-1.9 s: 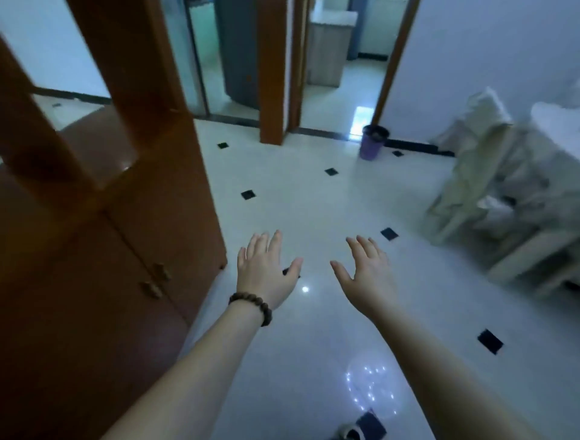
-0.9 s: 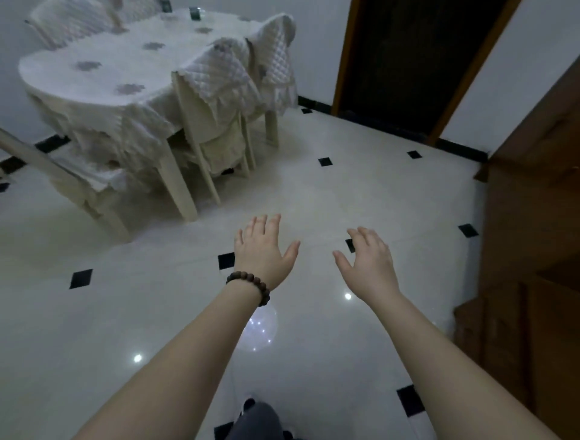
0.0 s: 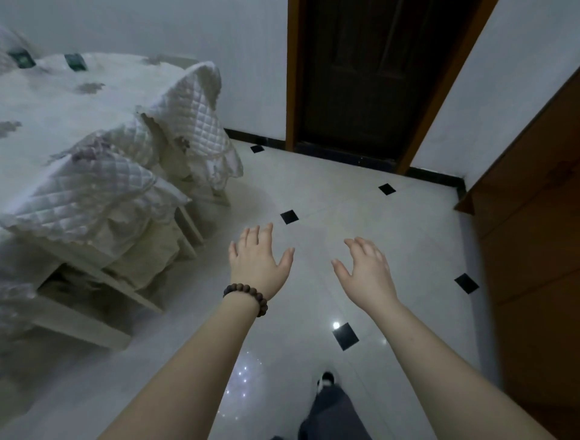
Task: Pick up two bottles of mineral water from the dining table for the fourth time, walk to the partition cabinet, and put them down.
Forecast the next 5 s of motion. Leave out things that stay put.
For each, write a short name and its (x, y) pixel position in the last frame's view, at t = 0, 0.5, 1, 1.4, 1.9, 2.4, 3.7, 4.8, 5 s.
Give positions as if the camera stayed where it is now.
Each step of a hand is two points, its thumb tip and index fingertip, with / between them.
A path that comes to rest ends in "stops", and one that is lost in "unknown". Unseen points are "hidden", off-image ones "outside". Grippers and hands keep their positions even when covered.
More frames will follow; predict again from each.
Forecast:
green-label water bottle with white cap: (76, 62) (76, 62) (76, 62) (76, 62) (76, 62) (76, 62) (72, 61) (91, 54) (115, 49)
green-label water bottle with white cap: (20, 56) (20, 56) (20, 56) (20, 56) (20, 56) (20, 56) (20, 56) (21, 51) (44, 47)
left hand: (288, 246)/(268, 221) (306, 124)/(288, 114) (274, 85)/(260, 80) (244, 50)/(231, 47) (208, 31)/(194, 32) (165, 28)/(151, 30) (62, 49)/(59, 57) (82, 45)/(91, 48) (102, 41)/(114, 44)
right hand: (336, 258)/(347, 239) (341, 133)/(345, 125) (300, 85)/(302, 79) (262, 47)/(264, 45) (222, 25)/(220, 23) (174, 24)/(168, 23) (36, 44)/(24, 47) (33, 45)/(16, 47) (56, 42)/(41, 43)

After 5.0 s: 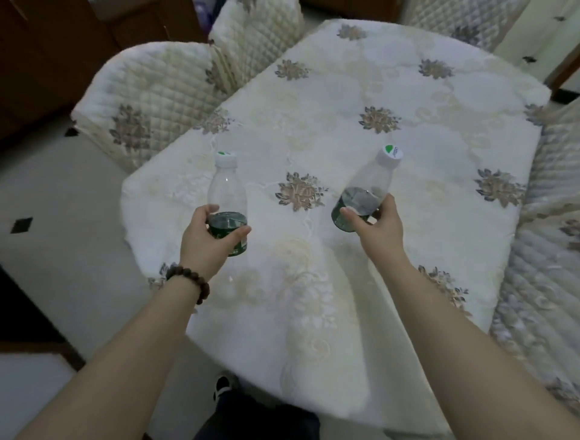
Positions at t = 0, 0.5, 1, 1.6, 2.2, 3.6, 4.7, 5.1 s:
green-label water bottle with white cap: (227, 210) (23, 224) outside outside outside outside outside outside
green-label water bottle with white cap: (362, 195) (131, 173) outside outside (38, 6) outside outside outside
left hand: (247, 227)/(220, 207) (37, 227)/(7, 220) outside outside outside outside outside outside
right hand: (344, 210)/(366, 193) (110, 195)/(129, 172) outside outside (25, 11)/(40, 3) outside outside outside

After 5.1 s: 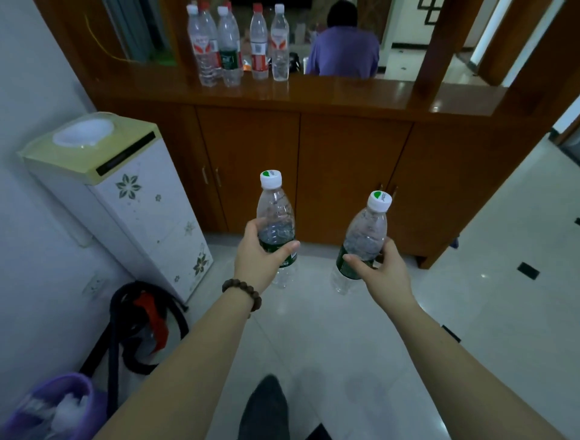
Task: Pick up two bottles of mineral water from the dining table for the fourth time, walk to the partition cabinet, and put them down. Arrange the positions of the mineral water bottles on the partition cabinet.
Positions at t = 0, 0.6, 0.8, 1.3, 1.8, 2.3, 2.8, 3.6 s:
green-label water bottle with white cap: (276, 230) (265, 98) (261, 66) (257, 50) (257, 59) (260, 64) (262, 58) (264, 61)
green-label water bottle with white cap: (362, 243) (319, 105) (309, 71) (291, 51) (282, 56) stops
left hand: (296, 240)/(272, 218) (278, 91)/(260, 80) (274, 60)/(258, 49) (272, 44)/(254, 37) (272, 52)/(256, 44) (272, 58)/(257, 47) (269, 38)/(247, 31) outside
right hand: (345, 255)/(366, 234) (306, 104)/(320, 93) (298, 72)/(310, 61) (284, 50)/(291, 40) (275, 53)/(282, 45) (273, 54)/(282, 44) (277, 47)/(289, 38) outside

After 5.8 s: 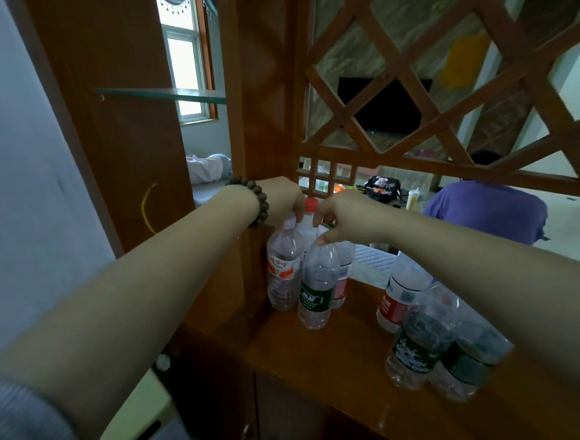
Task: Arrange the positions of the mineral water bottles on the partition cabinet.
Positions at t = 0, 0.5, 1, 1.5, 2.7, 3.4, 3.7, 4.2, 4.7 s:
green-label water bottle with white cap: (422, 339) (422, 339) (422, 339) (422, 339) (422, 339) (404, 319) (362, 298) (354, 290) (355, 289)
green-label water bottle with white cap: (475, 352) (475, 352) (475, 352) (475, 352) (475, 352) (457, 334) (405, 309) (394, 301) (394, 303)
orange-label water bottle with white cap: (285, 265) (284, 264) (296, 270) stops
red-capped water bottle: (402, 292) (402, 292) (402, 292) (407, 279) (371, 266) (386, 256) stops
orange-label water bottle with white cap: (471, 275) (471, 275) (471, 275) (466, 280) (408, 277) (414, 272) (417, 270) hidden hidden
left hand: (291, 220)/(303, 212) (300, 227)/(311, 210) (429, 238)/(438, 214) (426, 245)/(430, 228) (388, 232)/(398, 208) (443, 284)/(439, 259) (390, 262)/(389, 239) (373, 256)/(376, 236) (378, 259)/(383, 230)
right hand: (314, 240)/(312, 221) (327, 237)/(322, 210) (470, 248)/(455, 224) (467, 251)/(456, 239) (421, 235)/(413, 215) (483, 297)/(468, 266) (417, 273)/(407, 244) (399, 263)/(390, 238) (399, 268)/(389, 233)

